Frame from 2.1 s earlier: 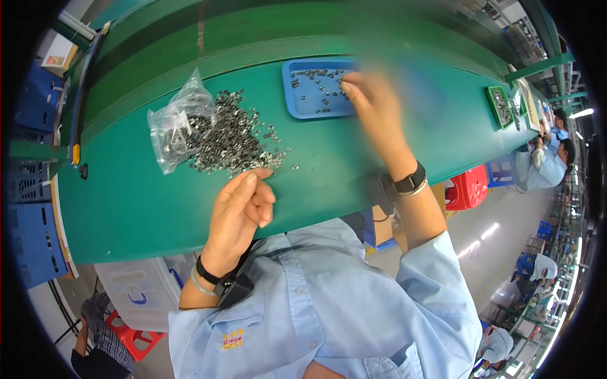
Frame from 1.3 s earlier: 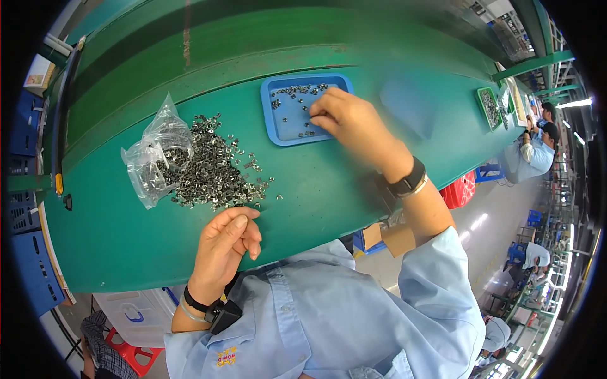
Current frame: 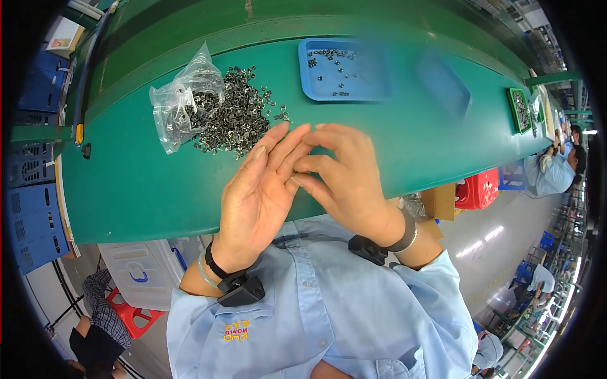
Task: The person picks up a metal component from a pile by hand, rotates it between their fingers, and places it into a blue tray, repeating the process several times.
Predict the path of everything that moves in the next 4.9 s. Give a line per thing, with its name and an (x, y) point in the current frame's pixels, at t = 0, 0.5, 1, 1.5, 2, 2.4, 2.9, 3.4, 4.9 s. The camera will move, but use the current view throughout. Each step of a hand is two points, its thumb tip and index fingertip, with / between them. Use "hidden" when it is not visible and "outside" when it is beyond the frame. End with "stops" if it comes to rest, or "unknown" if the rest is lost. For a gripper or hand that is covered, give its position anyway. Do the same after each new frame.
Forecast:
small dark metal component: (288, 170) (286, 168) (289, 166) (292, 167) (291, 168) (293, 168) (293, 167) (297, 172) (303, 191)
left hand: (256, 147)/(287, 126) (273, 163)/(304, 162) (272, 160)/(306, 156) (276, 162)/(309, 164) (278, 167)/(300, 167) (279, 169)/(299, 168) (282, 169)/(292, 162) (290, 182)/(292, 170) (300, 201)/(297, 186)

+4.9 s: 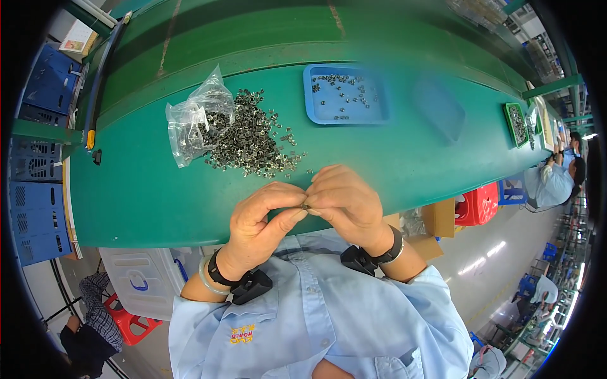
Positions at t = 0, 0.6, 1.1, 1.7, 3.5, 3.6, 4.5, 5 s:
small dark metal component: (309, 171) (309, 171) (309, 171) (309, 171) (308, 182) (309, 183) (303, 189) (303, 190)
left hand: (303, 215)/(300, 202) (306, 217)/(304, 207) (306, 215)/(306, 205) (304, 208)/(305, 200) (297, 183)/(308, 185) (297, 183)/(308, 186) (295, 185)/(301, 192) (293, 186)/(300, 195)
right hand: (308, 209)/(312, 201) (313, 214)/(313, 208) (312, 212)/(315, 204) (310, 204)/(314, 194) (315, 190)/(310, 179) (314, 190)/(310, 179) (307, 195)/(309, 186) (309, 194)/(309, 187)

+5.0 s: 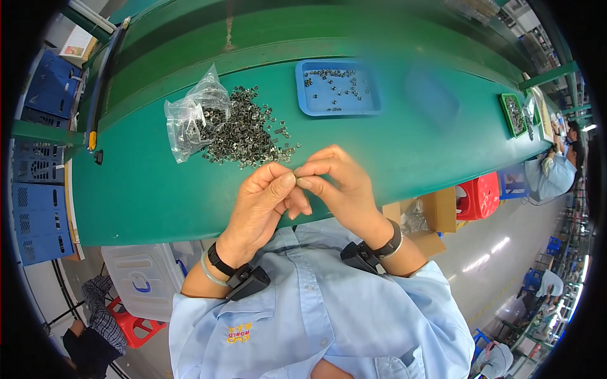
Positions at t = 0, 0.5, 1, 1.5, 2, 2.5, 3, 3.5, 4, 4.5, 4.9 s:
small dark metal component: (297, 145) (297, 145) (297, 145) (297, 145) (297, 145) (297, 145) (297, 145) (297, 145) (297, 145) (296, 151) (294, 171)
left hand: (285, 173)/(293, 183) (283, 172)/(292, 184) (285, 168)/(289, 177) (282, 171)/(291, 179) (281, 175)/(288, 180) (288, 169)/(292, 178) (283, 164)/(292, 171) (285, 172)/(290, 174) (257, 168)/(268, 168) (268, 168)/(279, 169) (283, 169)/(294, 166)

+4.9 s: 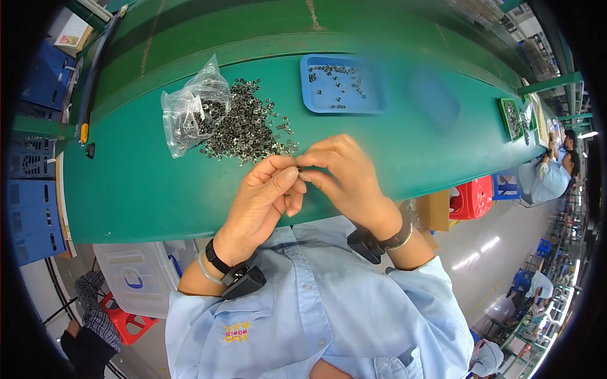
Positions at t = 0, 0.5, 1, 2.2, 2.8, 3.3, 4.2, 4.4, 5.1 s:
small dark metal component: hidden (297, 143) (297, 143) (297, 143) (297, 143) (297, 143) (297, 143) (297, 142) (304, 156)
left hand: (288, 167)/(299, 164) (288, 173)/(298, 177) (289, 175)/(293, 179) (283, 178)/(291, 178) (288, 172)/(295, 174) (285, 170)/(297, 176) (256, 166)/(269, 165) (259, 166)/(272, 165) (290, 159)/(301, 157)
right hand: (305, 175)/(305, 163) (306, 177)/(306, 171) (301, 180)/(301, 171) (301, 184)/(300, 176) (301, 182)/(301, 173) (304, 181)/(306, 172) (318, 132)/(315, 123) (307, 146)/(301, 139) (310, 167)/(309, 153)

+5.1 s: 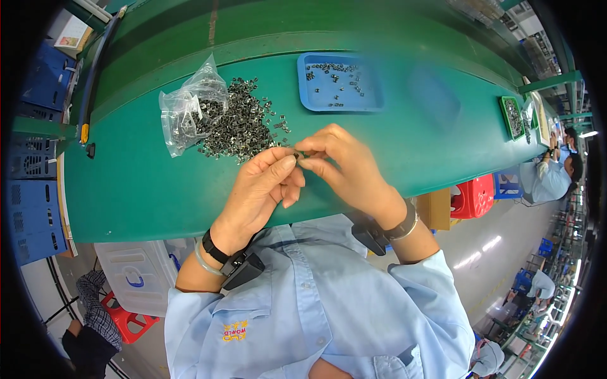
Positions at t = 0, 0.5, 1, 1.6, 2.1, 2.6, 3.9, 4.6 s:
small dark metal component: (299, 154) (298, 169) (299, 174) (301, 175) (298, 175) (300, 176) (294, 179) (305, 175)
left hand: (286, 157)/(296, 155) (287, 168)/(300, 166) (289, 171)/(294, 172) (291, 172)/(298, 176) (286, 172)/(300, 173) (289, 174)/(294, 179) (283, 176)/(290, 180) (282, 170)/(298, 179)
right hand: (306, 165)/(304, 152) (305, 174)/(306, 161) (304, 181)/(303, 168) (305, 181)/(305, 171) (305, 180)/(306, 170) (305, 182)/(306, 170) (302, 187)/(300, 178) (308, 180)/(309, 173)

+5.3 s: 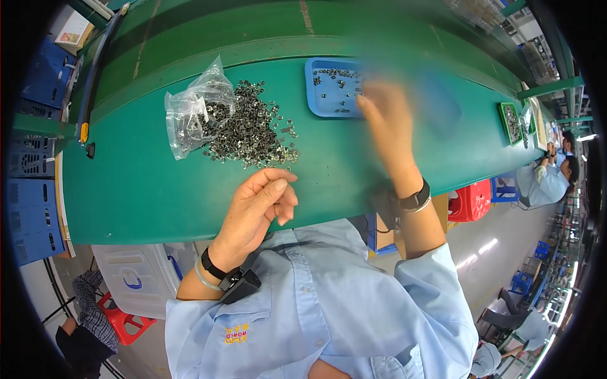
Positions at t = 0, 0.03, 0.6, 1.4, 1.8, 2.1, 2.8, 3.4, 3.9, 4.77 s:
small dark metal component: hidden hidden (295, 142) (309, 182) (309, 184) (310, 186) (313, 182) (309, 191) stops
left hand: (281, 181)/(294, 179) (278, 181)/(292, 179) (270, 175)/(284, 173) (300, 183)/(305, 178) (300, 182)/(304, 182) (302, 182)/(304, 186) (305, 179)/(308, 183) (299, 188)/(303, 189) stops
right hand: (362, 96)/(366, 91) (351, 103)/(356, 96) (302, 146)/(305, 138) (316, 185)/(315, 176) (314, 187)/(313, 178) (313, 191)/(315, 182) (315, 188)/(317, 179) (312, 195)/(315, 189) stops

